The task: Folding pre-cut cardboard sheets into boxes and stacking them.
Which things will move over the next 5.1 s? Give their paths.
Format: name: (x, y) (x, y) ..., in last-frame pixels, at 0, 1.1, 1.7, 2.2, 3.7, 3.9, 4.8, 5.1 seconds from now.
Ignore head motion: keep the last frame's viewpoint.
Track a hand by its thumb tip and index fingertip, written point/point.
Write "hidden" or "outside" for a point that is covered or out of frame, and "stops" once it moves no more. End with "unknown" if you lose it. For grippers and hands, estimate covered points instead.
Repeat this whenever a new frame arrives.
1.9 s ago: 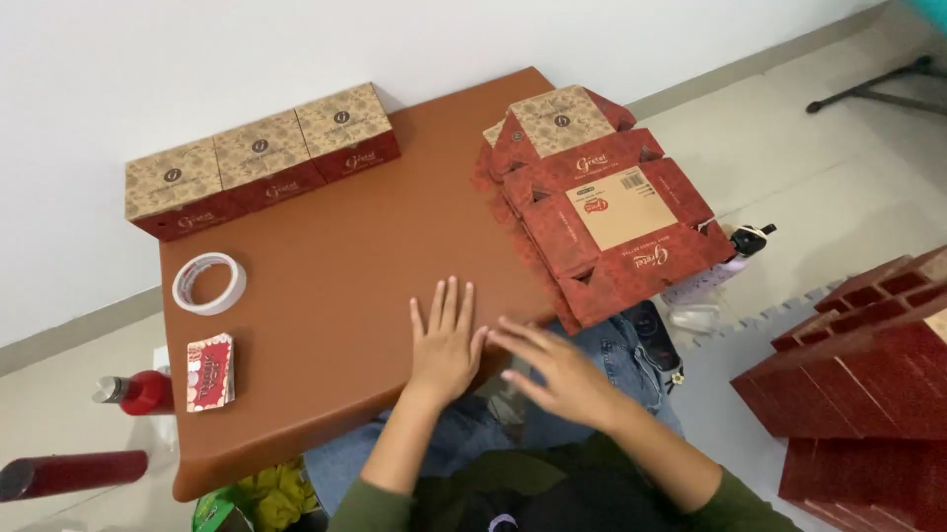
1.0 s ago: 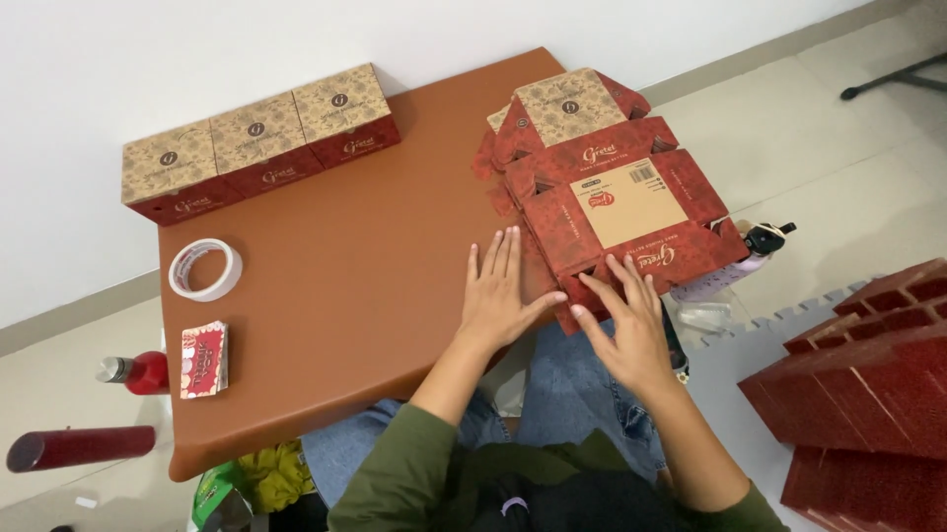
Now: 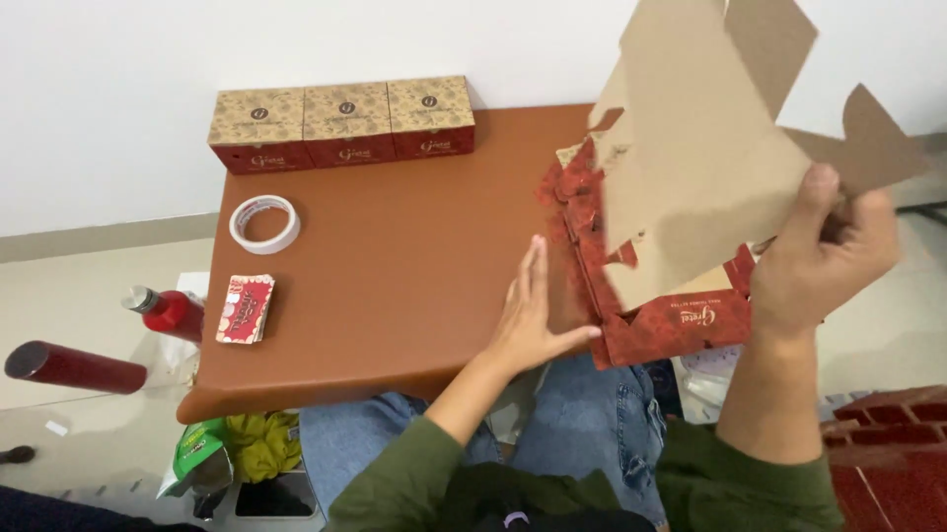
red and tan cardboard box blank: (703, 148) (424, 286) (422, 259) (428, 256) (432, 296) (430, 297) (435, 302) (435, 317)
left hand: (598, 333)/(542, 240) (390, 407)/(397, 384) (380, 324)/(355, 307) (367, 328)/(382, 308) (368, 325)/(345, 300) (363, 321)/(342, 299) (361, 304)/(350, 277) (399, 243)/(403, 237)
right hand: (825, 168)/(812, 219) (507, 387)/(497, 371) (471, 297)/(472, 283) (404, 342)/(411, 292) (510, 305)/(530, 260) (491, 309)/(490, 275) (496, 314)/(493, 287) (461, 377)/(461, 355)

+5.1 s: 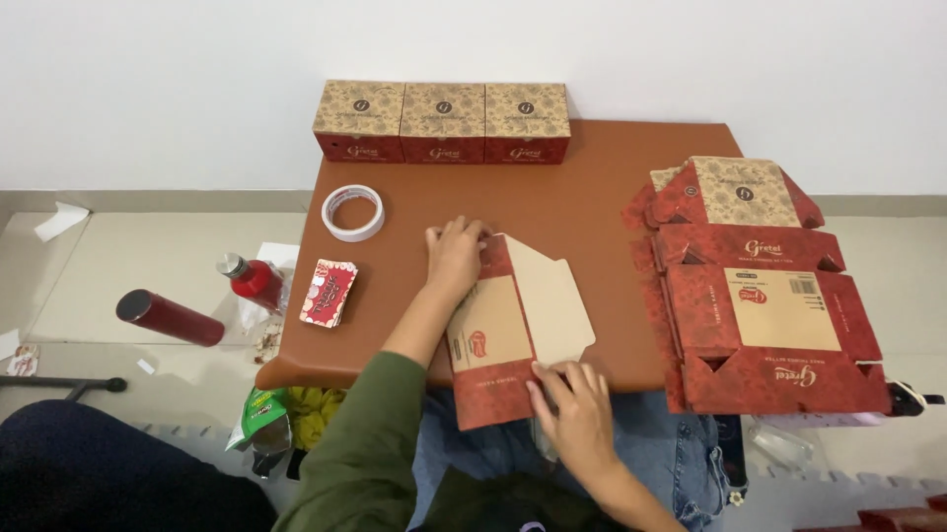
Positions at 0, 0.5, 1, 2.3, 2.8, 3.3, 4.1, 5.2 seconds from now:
red and tan cardboard box blank: (513, 322) (512, 311) (509, 314) (506, 311) (507, 306) (502, 304) (507, 249) (514, 272)
left hand: (482, 241)/(487, 235) (516, 328)/(497, 282) (514, 333)/(507, 289) (462, 336)/(460, 303) (461, 335)/(458, 304) (461, 334)/(458, 304) (506, 358)/(517, 332) (523, 395)/(513, 362)
right hand: (532, 387)/(535, 365) (539, 370)/(568, 322) (538, 319)/(558, 281) (499, 354)/(509, 322) (504, 257)/(519, 223) (480, 373)/(515, 291) (567, 202)/(591, 161) (574, 393)/(548, 373)

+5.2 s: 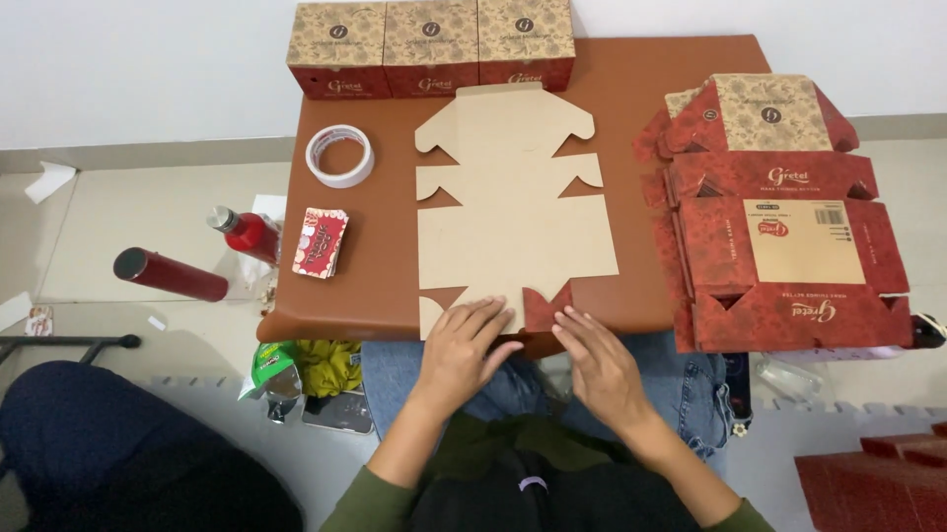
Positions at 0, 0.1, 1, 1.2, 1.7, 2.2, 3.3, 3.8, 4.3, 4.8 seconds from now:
left hand: (523, 343)/(513, 310) (524, 340)/(513, 311) (547, 319)/(522, 231) (547, 321)/(529, 250) (545, 321)/(526, 255) (543, 319)/(528, 256) (544, 320)/(527, 258) (544, 321)/(528, 260) (543, 328)/(534, 267) (543, 326)/(533, 267)
right hand: (577, 340)/(549, 320) (578, 337)/(553, 312) (571, 318)/(560, 281) (573, 300)/(556, 268) (544, 235)/(555, 200) (542, 235)/(546, 200) (555, 201)/(551, 168) (536, 185)/(551, 151) (543, 175)/(528, 132) (523, 207)/(541, 173)

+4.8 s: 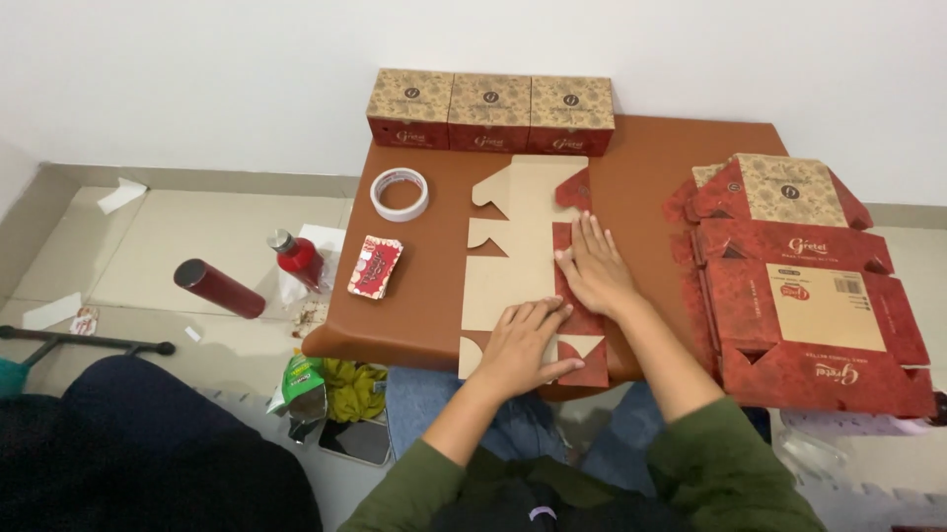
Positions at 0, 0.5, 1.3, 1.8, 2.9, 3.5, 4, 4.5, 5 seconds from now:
red and tan cardboard box blank: (536, 266) (540, 269) (544, 266) (542, 264) (561, 259) (560, 262) (563, 259) (566, 265) (560, 272)
left hand: (578, 365)/(570, 308) (533, 399)/(543, 321) (523, 371)/(529, 357) (505, 355)/(491, 327) (532, 288)/(528, 243) (531, 256)/(529, 235) (535, 231)/(531, 203) (540, 205)/(546, 181) (488, 285)/(464, 258)
right hand: (560, 253)/(578, 224) (569, 399)/(587, 345) (548, 378)/(573, 335) (547, 380)/(570, 338) (548, 376)/(542, 325) (548, 374)/(540, 320) (549, 371)/(544, 315) (556, 371)/(554, 322) (693, 321)/(691, 265)

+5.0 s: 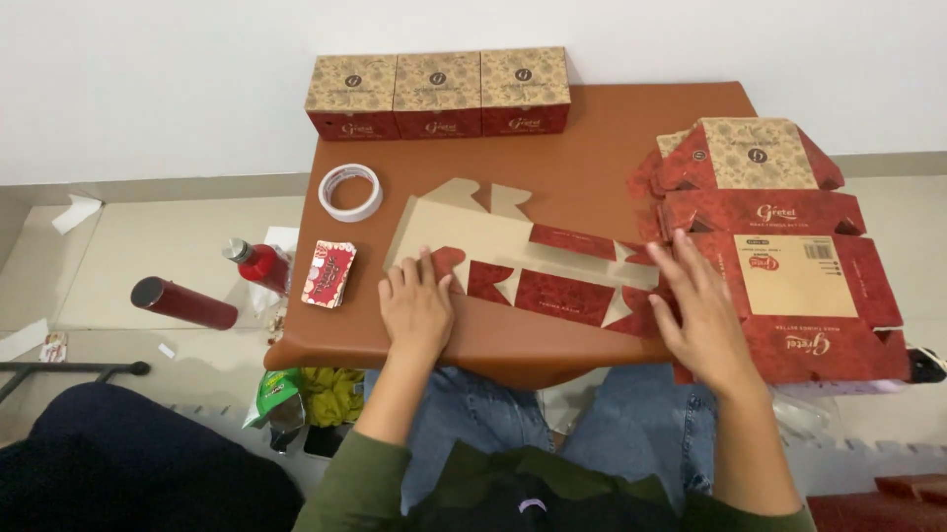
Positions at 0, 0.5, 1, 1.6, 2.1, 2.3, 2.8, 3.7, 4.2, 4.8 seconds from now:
red and tan cardboard box blank: (521, 259) (520, 265) (517, 265) (509, 265) (514, 244) (500, 242) (495, 257) (497, 248) (496, 248) (485, 258)
left hand: (451, 277)/(426, 251) (562, 305)/(561, 277) (562, 303)/(567, 294) (570, 324)/(580, 329) (457, 306)/(472, 276) (487, 359)/(483, 350) (466, 349)/(457, 353) (489, 322)/(480, 308) (480, 324)/(474, 325) (483, 324)/(478, 325)
right hand: (656, 300)/(650, 242) (639, 334)/(642, 329) (601, 317)/(601, 310) (654, 293)/(626, 282) (596, 354)/(590, 350) (522, 368)/(518, 359) (504, 305)/(505, 307) (511, 308)/(507, 290) (561, 291)/(554, 291) (524, 300)/(517, 298)

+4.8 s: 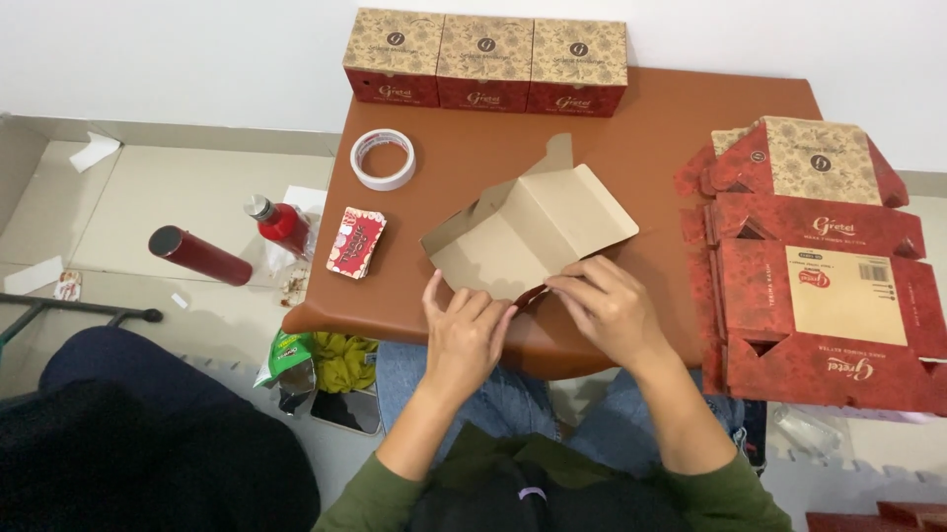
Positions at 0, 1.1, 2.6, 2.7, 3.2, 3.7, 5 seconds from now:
red and tan cardboard box blank: (521, 236) (550, 259) (558, 266) (558, 269) (561, 264) (567, 262) (569, 240)
small red and white card: (355, 241) (355, 241) (355, 241) (350, 237) (354, 238) (359, 235) (568, 262)
left hand: (512, 305)/(507, 305) (492, 268)/(500, 268) (370, 257)/(353, 245) (363, 253)/(351, 245) (366, 255)/(362, 258) (357, 250)/(356, 250) (548, 274)/(548, 279)
right hand: (559, 284)/(552, 281) (553, 346)/(541, 323) (535, 350)/(527, 337) (528, 351)/(520, 336) (547, 345)/(537, 329) (552, 344)/(542, 329) (580, 284)/(580, 287)

